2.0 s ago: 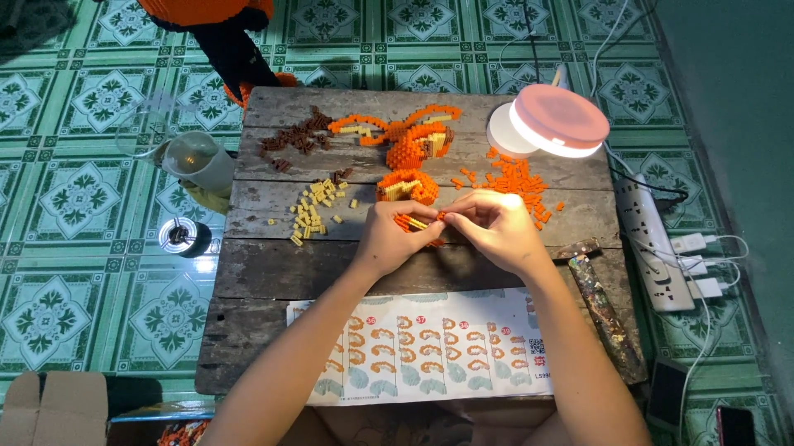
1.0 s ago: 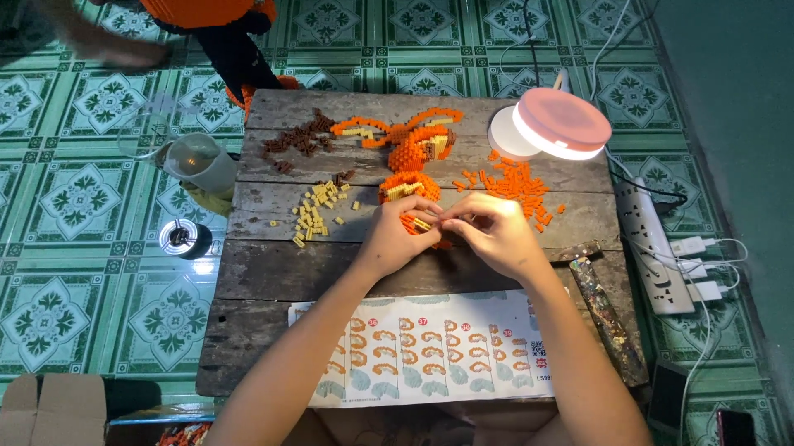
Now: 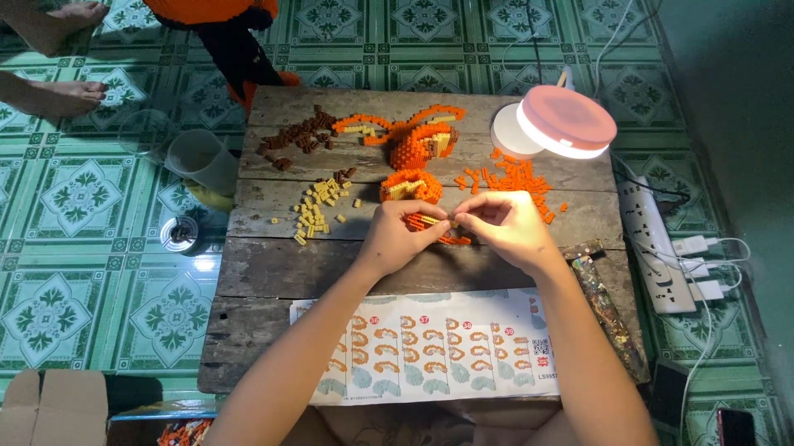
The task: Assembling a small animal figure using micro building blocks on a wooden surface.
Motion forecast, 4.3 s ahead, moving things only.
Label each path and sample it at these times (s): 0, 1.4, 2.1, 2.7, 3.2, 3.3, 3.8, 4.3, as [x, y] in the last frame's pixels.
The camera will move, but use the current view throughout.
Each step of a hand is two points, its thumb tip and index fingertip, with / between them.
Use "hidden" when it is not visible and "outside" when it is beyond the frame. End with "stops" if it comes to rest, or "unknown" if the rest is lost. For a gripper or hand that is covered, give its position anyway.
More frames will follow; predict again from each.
small orange and yellow block strip: [433, 228] [445, 224] [450, 226] [448, 230] [449, 232] [447, 234] [448, 232] [440, 238]
left hand: [444, 228]/[445, 217] [437, 214]/[446, 202] [443, 218]/[450, 210] [438, 221]/[442, 214] [440, 224]/[441, 216] [442, 225]/[440, 213] [442, 226]/[440, 201] [440, 223]/[448, 205]
right hand: [457, 218]/[453, 213] [502, 187]/[486, 189] [475, 200]/[470, 201] [456, 228]/[455, 224] [462, 214]/[462, 209] [451, 208]/[453, 202] [319, 231]/[325, 213] [438, 203]/[439, 186]

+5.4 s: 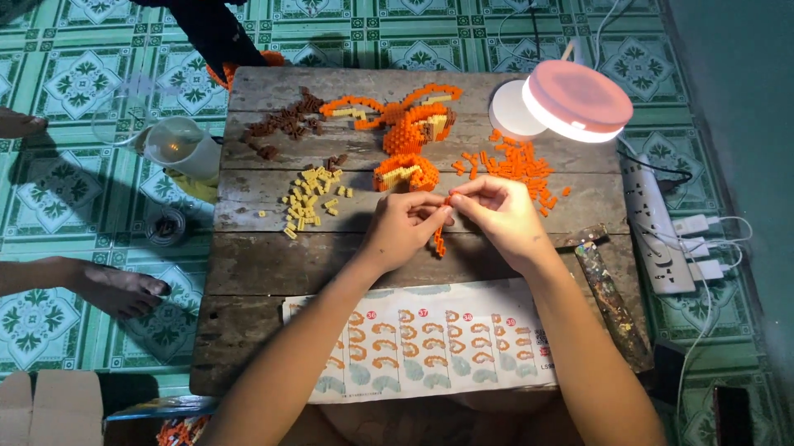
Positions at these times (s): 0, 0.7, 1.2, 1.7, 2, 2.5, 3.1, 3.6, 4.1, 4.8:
small orange and yellow block strip: [440, 229] [442, 224] [439, 225] [425, 213] [426, 211] [444, 203] [438, 204] [432, 208] [435, 204] [441, 204]
right hand: [451, 200]/[451, 189] [470, 195]/[455, 187] [465, 187]/[460, 191] [453, 204]/[452, 202] [461, 192]/[458, 195] [456, 200]/[457, 195] [482, 190]/[462, 190] [465, 200]/[461, 203] [461, 195]/[459, 195] [496, 178]/[484, 184]

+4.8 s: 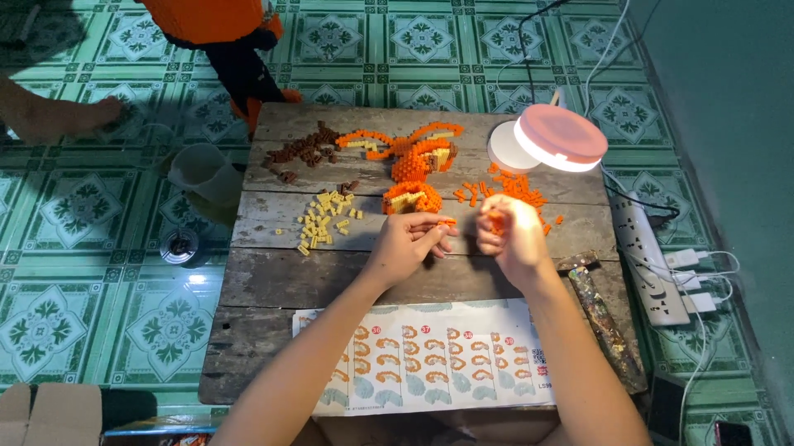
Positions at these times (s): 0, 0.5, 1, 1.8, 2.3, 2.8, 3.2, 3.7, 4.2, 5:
left hand: [443, 228]/[451, 220] [441, 225]/[451, 218] [442, 222]/[444, 211] [451, 229]/[454, 220] [430, 217]/[427, 239] [439, 251]/[441, 247] [398, 199]/[403, 189] [428, 246]/[430, 229] [428, 246]/[431, 236] [348, 161]/[346, 158]
right hand: [495, 201]/[483, 206] [454, 220]/[453, 226] [457, 223]/[453, 224] [475, 208]/[467, 214] [498, 184]/[501, 228] [490, 183]/[503, 209] [470, 203]/[470, 200] [431, 241]/[431, 233] [446, 232]/[443, 228] [436, 238]/[434, 230]

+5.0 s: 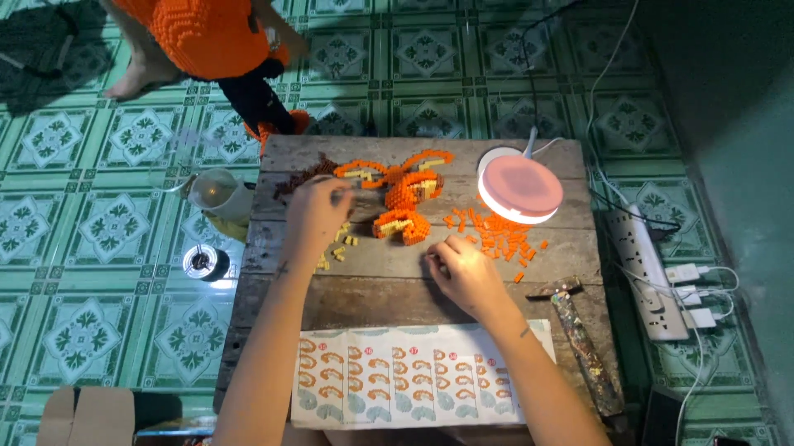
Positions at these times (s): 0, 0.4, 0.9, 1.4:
orange and yellow curved block shell: [401, 227] [406, 226] [405, 253] [400, 252]
flat orange and yellow block arc: [362, 172] [388, 172] [399, 151] [380, 149]
flat orange and yellow block arc: [424, 161] [424, 161] [439, 147] [451, 159]
left hand: [351, 191]/[349, 187] [385, 184]/[392, 167] [399, 165]/[403, 148] [422, 209]/[430, 157]
right hand: [434, 260]/[431, 254] [415, 261]/[407, 229] [413, 286]/[420, 261] [407, 279]/[407, 255]

